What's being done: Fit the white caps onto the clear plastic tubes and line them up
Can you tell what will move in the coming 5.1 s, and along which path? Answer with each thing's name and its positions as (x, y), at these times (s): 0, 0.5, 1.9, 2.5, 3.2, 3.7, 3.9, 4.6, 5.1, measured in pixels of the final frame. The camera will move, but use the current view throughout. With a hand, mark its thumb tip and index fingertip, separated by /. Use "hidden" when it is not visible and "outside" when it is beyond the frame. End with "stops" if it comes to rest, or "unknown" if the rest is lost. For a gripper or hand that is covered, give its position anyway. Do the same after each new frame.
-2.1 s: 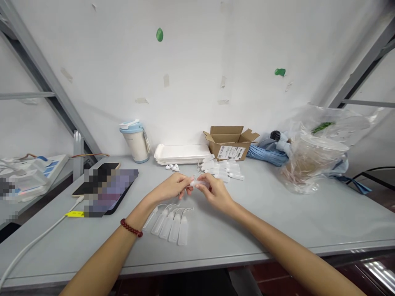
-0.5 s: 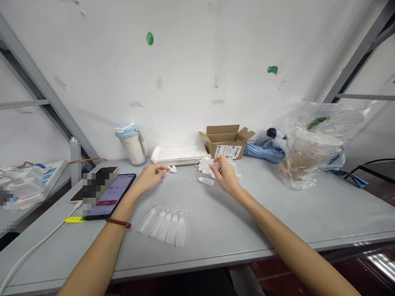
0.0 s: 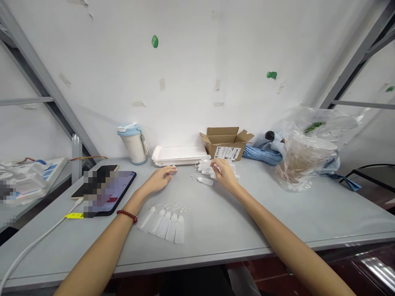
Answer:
clear plastic tube: (180, 230) (180, 230) (180, 231) (187, 211) (192, 185) (193, 178) stops
small white cap: hidden (172, 174) (175, 177) (180, 176) (186, 180) stops
left hand: (172, 175)/(178, 172) (176, 177)/(180, 175) (177, 179)/(177, 172) (183, 177)/(182, 177) (188, 182)/(190, 183) (188, 179)/(190, 180) (189, 177)/(191, 180) (192, 179)/(188, 185) (190, 172)/(187, 187)
right hand: (215, 167)/(211, 168) (206, 179)/(203, 179) (188, 238)/(177, 234) (189, 219)/(184, 220) (198, 196)/(191, 197) (198, 181)/(197, 183) (198, 176)/(199, 177) (200, 173)/(201, 176) (201, 172)/(201, 175)

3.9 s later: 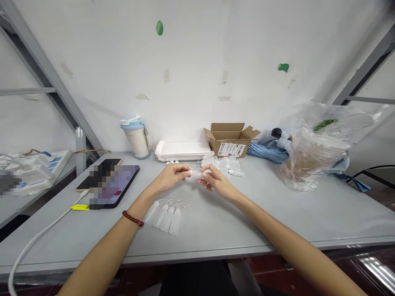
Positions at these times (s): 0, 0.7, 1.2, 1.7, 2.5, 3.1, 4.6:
clear plastic tube: (197, 174) (199, 174) (198, 173) (200, 174) (200, 172) (203, 176) (209, 175)
small white cap: (191, 173) (192, 174) (191, 173) (192, 173) (192, 173) (197, 176) (202, 172)
left hand: (193, 172)/(194, 175) (196, 174)/(192, 181) (194, 168)/(190, 182) (196, 175)/(195, 177) (194, 168)/(190, 181) (199, 177)/(197, 181) (173, 167)/(170, 174)
right hand: (202, 172)/(203, 173) (204, 168)/(204, 172) (205, 168)/(205, 171) (205, 167)/(204, 172) (201, 175)/(201, 171) (205, 166)/(213, 181) (210, 163)/(209, 170)

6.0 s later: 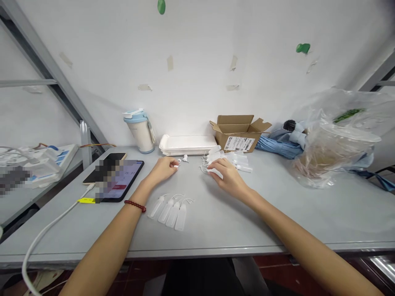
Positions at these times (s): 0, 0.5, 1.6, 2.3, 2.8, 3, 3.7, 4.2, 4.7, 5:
clear plastic tube: (181, 218) (181, 218) (205, 177) (203, 173) (203, 176) (203, 177) (204, 172) stops
small white cap: (176, 166) (181, 163) (191, 169) (196, 172) stops
left hand: (178, 168)/(179, 166) (184, 167)/(184, 162) (193, 171)/(193, 166) (198, 173)/(198, 169) (198, 171)/(198, 168) (200, 169)/(199, 169) (199, 169)/(199, 169) (200, 173)/(201, 174) (200, 169)/(197, 178) (199, 168)/(195, 179)
right hand: (210, 172)/(206, 172) (191, 225)/(179, 220) (203, 182)/(198, 177) (207, 173)/(205, 173) (203, 170)/(206, 172) (202, 171)/(206, 173) (204, 170)/(208, 171) (205, 171)/(209, 169) (205, 170)/(209, 167) (204, 171)/(210, 165)

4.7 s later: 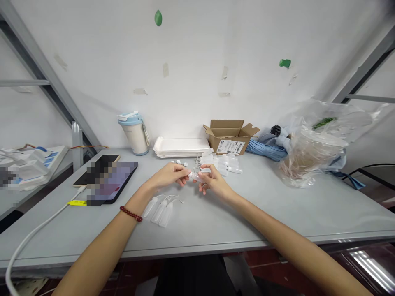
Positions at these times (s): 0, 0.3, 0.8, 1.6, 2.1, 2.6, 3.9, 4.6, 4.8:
left hand: (193, 171)/(191, 180) (192, 170)/(188, 180) (192, 171)/(190, 174) (195, 169)/(192, 174) (194, 170)/(190, 178) (194, 167)/(189, 180) (192, 163)/(188, 177) (196, 170)/(186, 180) (193, 168)/(185, 179)
right hand: (198, 172)/(202, 169) (197, 173)/(203, 167) (197, 173)/(197, 176) (201, 171)/(201, 178) (201, 172)/(203, 179) (202, 170)/(201, 175) (199, 171)/(206, 179) stops

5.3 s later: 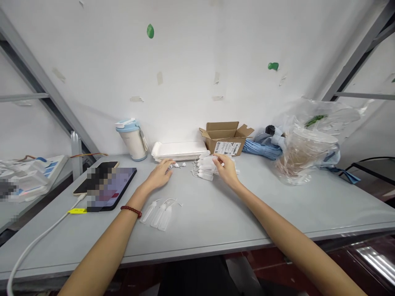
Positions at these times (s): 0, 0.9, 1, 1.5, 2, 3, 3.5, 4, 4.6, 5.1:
clear plastic tube: (165, 219) (165, 219) (165, 219) (166, 219) (179, 201) (189, 181) (189, 180) (192, 176) (192, 181) (192, 181)
small white cap: (171, 165) (170, 169) (169, 170) (173, 171) (175, 171) (186, 175) (185, 175) (186, 175) (186, 182) (185, 181)
left hand: (172, 171)/(176, 164) (169, 172)/(174, 171) (168, 172)/(173, 171) (169, 174)/(175, 174) (174, 173)/(177, 172) (187, 179)/(186, 173) (186, 180)/(187, 174) (189, 176)/(186, 181) (191, 178)/(186, 189) (191, 183)/(188, 183)
right hand: (215, 158)/(212, 156) (212, 163)/(210, 156) (209, 165)/(207, 158) (170, 235)/(162, 222) (178, 216)/(176, 211) (191, 190)/(185, 192) (193, 187)/(186, 190) (196, 173)/(194, 175) (195, 174)/(196, 178) (194, 174)/(196, 178)

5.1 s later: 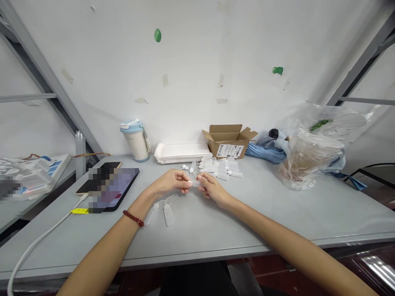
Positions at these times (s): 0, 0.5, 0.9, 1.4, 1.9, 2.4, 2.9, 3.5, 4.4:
clear plastic tube: (194, 183) (196, 181) (197, 178) (198, 177) (198, 175) (198, 174) (198, 179) (209, 178) (208, 179)
small white cap: (188, 183) (190, 181) (191, 178) (192, 176) (193, 176) (192, 174) (192, 178) (202, 177) (201, 178)
left hand: (194, 185)/(191, 185) (196, 181)/(191, 187) (195, 175)/(190, 187) (195, 176)/(192, 183) (196, 176)/(195, 185) (195, 172)/(193, 184) (195, 177)/(188, 189) (179, 172)/(181, 170) (181, 175)/(185, 176)
right hand: (197, 176)/(199, 181) (199, 173)/(201, 177) (198, 174)/(201, 177) (199, 177)/(197, 180) (201, 176)/(195, 172) (202, 176)/(195, 171) (199, 178)/(195, 183) (211, 166)/(206, 160) (211, 168)/(206, 163)

